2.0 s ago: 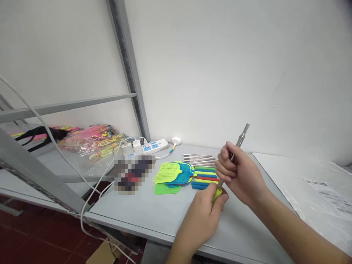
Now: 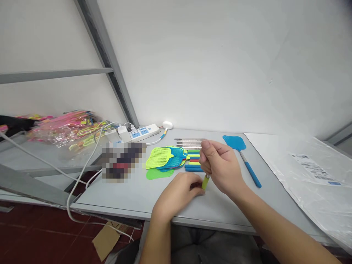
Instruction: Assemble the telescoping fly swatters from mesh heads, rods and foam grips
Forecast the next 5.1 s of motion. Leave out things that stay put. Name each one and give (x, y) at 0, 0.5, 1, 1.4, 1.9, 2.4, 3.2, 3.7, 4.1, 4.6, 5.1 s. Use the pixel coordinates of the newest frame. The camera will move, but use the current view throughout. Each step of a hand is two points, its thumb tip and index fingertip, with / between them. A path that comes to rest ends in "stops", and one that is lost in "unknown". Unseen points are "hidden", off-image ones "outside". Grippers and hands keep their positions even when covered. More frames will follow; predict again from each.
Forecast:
yellow-green foam grip: (205, 183) (205, 185) (216, 179) (223, 178) (208, 178) (196, 186) (166, 199) (153, 197) (125, 201) (124, 206) (208, 197)
telescoping metal rod: (208, 175) (207, 178) (244, 174) (255, 176) (234, 172) hidden hidden (159, 184) (131, 173) (131, 177) (231, 183)
yellow-green mesh swatter head: (159, 157) (159, 157) (159, 157) (159, 157) (159, 157) (159, 157) (159, 157) (159, 157) (151, 164) (159, 165) (270, 174)
left hand: (203, 191)/(204, 195) (204, 192)/(206, 196) (202, 184)/(205, 183) (205, 183)/(207, 184) (186, 175)/(183, 192) (174, 180)/(170, 199) (133, 177)/(175, 190) (156, 197)/(159, 202) (130, 196)/(138, 196) (129, 201)/(143, 201) (219, 199)/(220, 208)
right hand: (202, 143)/(204, 165) (199, 150)/(201, 169) (300, 136)/(285, 169) (289, 158)/(294, 169) (259, 155)/(257, 162) (215, 182)/(206, 179) (200, 200)/(188, 203) (160, 175)/(151, 166) (144, 181)/(148, 152) (173, 173)/(165, 168) (278, 176)/(270, 181)

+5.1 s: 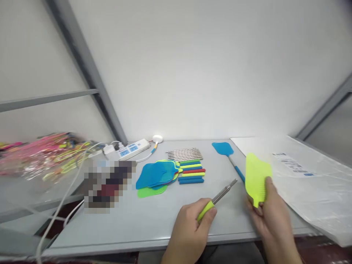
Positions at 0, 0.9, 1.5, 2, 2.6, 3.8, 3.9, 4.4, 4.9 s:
yellow-green foam grip: (205, 211) (213, 218) (212, 218) (211, 218) (197, 231) (183, 240) (184, 239) (195, 235) outside
telescoping metal rod: (224, 191) (233, 204) (232, 204) (231, 203) (219, 215) (215, 222) (214, 223) (224, 219) (231, 236)
yellow-green mesh swatter head: (257, 176) (266, 178) (264, 181) (270, 184) (258, 188) (254, 197) (258, 201) (262, 197) (261, 207)
left hand: (215, 211)/(218, 221) (221, 219)/(222, 203) (221, 218)/(221, 205) (221, 219)/(222, 207) (208, 231)/(210, 216) (185, 235)/(187, 234) (187, 233)/(189, 232) (197, 237)/(201, 229) (229, 244)/(234, 247)
right hand: (264, 177)/(259, 184) (271, 186)/(263, 186) (264, 187)/(262, 188) (262, 190)/(261, 195) (242, 198)/(247, 214) (239, 208)/(245, 227) (239, 211)/(246, 235) (245, 209)/(245, 224) (231, 226)/(229, 236)

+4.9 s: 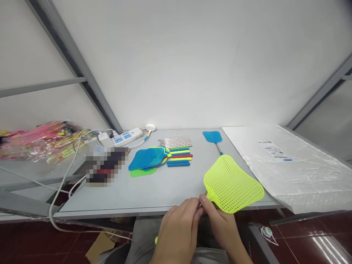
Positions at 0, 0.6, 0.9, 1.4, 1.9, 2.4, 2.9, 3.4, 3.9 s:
yellow-green foam grip: (157, 240) (96, 224) (114, 213) (78, 233) (34, 250) outside outside outside (44, 241)
telescoping metal rod: (201, 205) (193, 200) (199, 203) (184, 209) (193, 206) (229, 216) (237, 222) (213, 213) (201, 205)
yellow-green mesh swatter head: (232, 184) (280, 188) (291, 204) (276, 204) (313, 200) outside hidden hidden (327, 206)
left hand: (198, 210)/(202, 213) (151, 213)/(161, 209) (160, 242)/(169, 238) (136, 213)/(154, 212) (120, 216)/(137, 215) (73, 230)/(109, 222) (122, 227)/(148, 211) (140, 214)/(161, 208) (97, 225)/(112, 216)
right hand: (200, 197)/(199, 205) (234, 185)/(237, 199) (219, 196)/(220, 220) (216, 195)/(223, 219) (225, 191)/(227, 211) (251, 188)/(257, 217) (261, 194)/(260, 220) (231, 201)/(228, 215) (236, 192)/(230, 199)

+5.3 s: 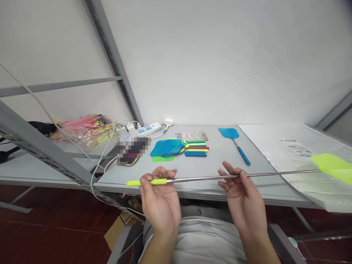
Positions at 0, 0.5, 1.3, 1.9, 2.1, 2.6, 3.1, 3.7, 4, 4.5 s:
yellow-green foam grip: (147, 182) (113, 183) (182, 181) (216, 189) (219, 189) (234, 192) (233, 146) (230, 150) (233, 151) (234, 154)
telescoping metal rod: (237, 176) (212, 186) (216, 183) (238, 182) (240, 181) (233, 153) (230, 141) (224, 142) stops
yellow-green mesh swatter head: (333, 167) (333, 192) (261, 187) (285, 172) (293, 163) (234, 119) (221, 131) (214, 131) stops
left hand: (143, 179)/(153, 179) (104, 184)/(113, 180) (177, 175)/(187, 180) (213, 194)/(212, 187) (222, 197)/(224, 195) (236, 173)/(244, 182) (201, 166)/(202, 173) stops
right hand: (244, 171)/(235, 170) (325, 184)/(297, 169) (246, 174)/(236, 158) (258, 166)/(245, 159) (262, 158)/(245, 151) (231, 167)/(222, 160) (236, 147)/(232, 143) (232, 150)/(232, 146) (235, 152)/(240, 146) (237, 155)/(242, 151)

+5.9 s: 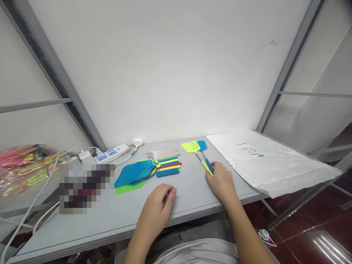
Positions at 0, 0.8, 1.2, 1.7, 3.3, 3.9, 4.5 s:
assembled blue fly swatter: (205, 155) (203, 157) (203, 157) (204, 158) (185, 144) stops
left hand: (175, 191)/(176, 197) (175, 190)/(176, 196) (175, 191)/(176, 197) (175, 190)/(176, 196) (202, 176)/(203, 168) (161, 185)/(167, 183) (155, 183)/(160, 175)
right hand: (210, 170)/(211, 166) (207, 178)/(209, 171) (205, 177)/(207, 174) (204, 177)/(208, 176) (206, 169)/(210, 167) (182, 170)/(181, 170) (160, 148)/(161, 151)

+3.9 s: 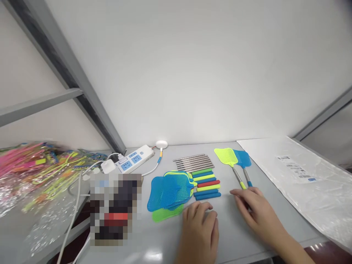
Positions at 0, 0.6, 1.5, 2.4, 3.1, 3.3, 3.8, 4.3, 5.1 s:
telescoping metal rod: hidden (189, 158) (247, 153) outside (312, 226) (315, 237) (306, 240) outside outside
blue foam grip: (208, 197) (208, 197) (214, 206) (243, 233) (240, 231) (243, 232) (242, 232) (236, 233) outside
left hand: (213, 221)/(219, 218) (199, 210)/(203, 199) (207, 220)/(210, 216) (259, 246)/(256, 249) (254, 242)/(251, 246) (258, 245)/(254, 248) (258, 245)/(255, 247) (257, 244)/(249, 241) unknown
right hand: (235, 200)/(229, 195) (190, 155)/(190, 157) (240, 162)/(239, 163) outside (278, 220)/(281, 221) (283, 234)/(280, 232) (280, 235)/(261, 222) (312, 233)/(297, 255) unknown

